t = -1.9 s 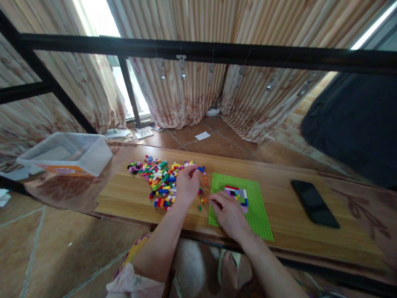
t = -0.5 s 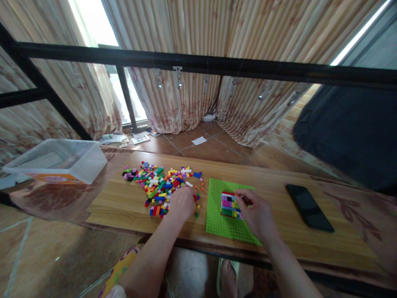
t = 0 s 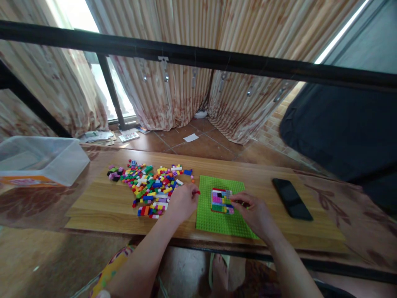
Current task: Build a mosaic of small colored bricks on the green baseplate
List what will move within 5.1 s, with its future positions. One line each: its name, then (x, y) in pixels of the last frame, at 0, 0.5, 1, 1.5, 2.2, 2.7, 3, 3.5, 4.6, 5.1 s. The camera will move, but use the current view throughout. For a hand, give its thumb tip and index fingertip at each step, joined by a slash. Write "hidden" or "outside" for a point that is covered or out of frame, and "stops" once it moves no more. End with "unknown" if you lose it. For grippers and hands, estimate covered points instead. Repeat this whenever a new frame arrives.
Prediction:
small red brick: (198, 193) (207, 198) (207, 196) (207, 196) (214, 198) (228, 201) (228, 202) hidden (226, 204) (226, 204)
left hand: (196, 194)/(199, 196) (204, 198)/(207, 201) (203, 198)/(207, 200) (204, 198)/(208, 201) (211, 200)/(215, 200) (228, 206)/(229, 207) (228, 205)/(229, 206) (225, 205)/(227, 199) (189, 192)/(194, 192) (187, 206)/(191, 207)
right hand: (233, 202)/(228, 201) (232, 207)/(230, 208) (236, 196)/(236, 201) (229, 200)/(232, 208) (238, 192)/(234, 196) (239, 193)/(234, 196) (237, 195)/(232, 198) (229, 200)/(231, 195) unknown

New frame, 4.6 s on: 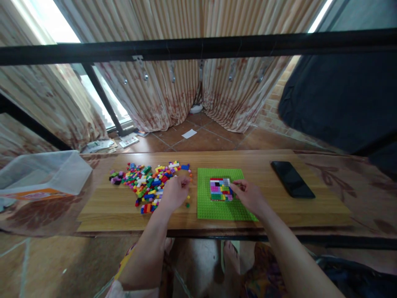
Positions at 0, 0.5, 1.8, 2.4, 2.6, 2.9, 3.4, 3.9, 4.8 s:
small yellow brick: (189, 197) (188, 196) (220, 189) hidden hidden hidden hidden hidden hidden
left hand: (187, 186)/(192, 185) (186, 199)/(190, 200) (219, 194)/(220, 191) (219, 193)/(220, 196) (220, 192)/(221, 195) (220, 192)/(221, 195) (194, 183)/(197, 184) (184, 191)/(186, 191) (203, 187)/(206, 188)

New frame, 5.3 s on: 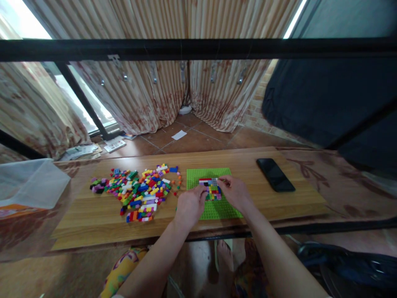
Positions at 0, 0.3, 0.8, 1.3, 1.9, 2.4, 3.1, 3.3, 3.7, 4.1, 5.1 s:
left hand: (206, 194)/(208, 192) (209, 193)/(210, 194) (208, 192)/(208, 193) (208, 192)/(207, 193) (207, 192)/(207, 193) (171, 187)/(176, 188) (177, 194)/(182, 197) (191, 196)/(196, 197) (199, 195)/(204, 194) (198, 196)/(202, 192) (196, 196)/(201, 192)
right hand: (218, 181)/(218, 181) (219, 182)/(217, 181) (216, 184)/(217, 180) (210, 188)/(217, 178) (211, 186)/(217, 177) (217, 180)/(218, 179) (212, 181)/(213, 181) (213, 181)/(213, 182) (212, 182)/(212, 183) (211, 182)/(211, 184) (202, 189)/(210, 176)

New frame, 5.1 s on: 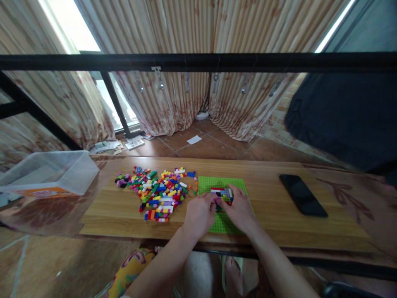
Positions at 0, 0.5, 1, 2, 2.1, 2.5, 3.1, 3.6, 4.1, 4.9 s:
left hand: (213, 204)/(218, 201) (191, 194)/(195, 189) (194, 193)/(197, 190) (217, 202)/(218, 208) (216, 202)/(219, 206) (214, 204)/(220, 204) (211, 204)/(217, 204) (212, 204)/(217, 204) (212, 204)/(217, 204) (190, 219)/(194, 220)
right hand: (220, 198)/(228, 185) (219, 199)/(226, 186) (229, 190)/(233, 183) (229, 191)/(230, 185) (229, 191)/(230, 185) (222, 196)/(226, 185) (219, 199)/(224, 184) (220, 199)/(224, 184) (219, 199)/(224, 184) (223, 192)/(228, 183)

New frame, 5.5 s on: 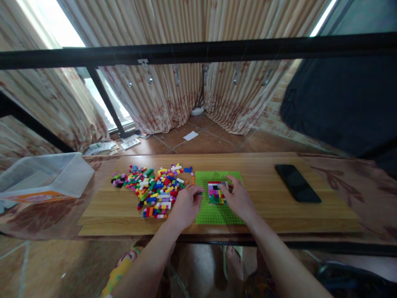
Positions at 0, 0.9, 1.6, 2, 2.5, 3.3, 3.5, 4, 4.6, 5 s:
blue rectangular brick: (188, 170) (188, 170) (188, 170) (188, 170) (188, 170) (188, 170) (188, 170) (189, 170) (229, 197) (230, 196)
small green brick: (202, 191) (211, 196) hidden hidden hidden hidden hidden hidden hidden hidden
left hand: (198, 197)/(206, 196) (208, 198)/(214, 195) (209, 198)/(211, 190) (209, 198)/(212, 190) (210, 198)/(212, 190) (182, 180)/(187, 171) (190, 174)/(195, 165) (185, 172)/(188, 169) (226, 201)/(231, 196) (228, 201)/(229, 203)
right hand: (222, 184)/(225, 176) (222, 185)/(224, 178) (214, 191)/(220, 179) (214, 191)/(220, 179) (214, 192)/(220, 178) (220, 182)/(224, 176) (223, 179)/(227, 174) (234, 173)/(235, 170) (235, 177)/(232, 177) (233, 179)/(230, 178)

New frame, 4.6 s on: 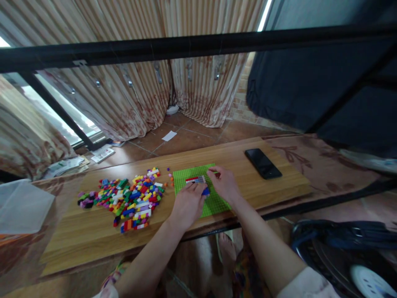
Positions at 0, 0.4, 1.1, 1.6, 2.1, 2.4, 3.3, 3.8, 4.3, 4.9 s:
long white brick: hidden hidden hidden hidden hidden hidden (150, 190) (150, 190) (163, 181) (168, 179)
left hand: (204, 195)/(207, 189) (206, 194)/(207, 196) (205, 195)/(205, 196) (206, 196)/(206, 197) (169, 191)/(172, 187) (155, 187)/(158, 181) (154, 175)/(156, 170) (155, 179)/(159, 178) (163, 181)/(167, 181) (170, 181)/(174, 181)
right hand: (209, 171)/(207, 171) (208, 173)/(206, 172) (205, 189)/(208, 186) (205, 190)/(210, 198) (214, 168)/(214, 179) (195, 170)/(198, 179) (189, 175)/(192, 181) (186, 176)/(190, 181) (176, 181)/(180, 178) (176, 185)/(176, 178)

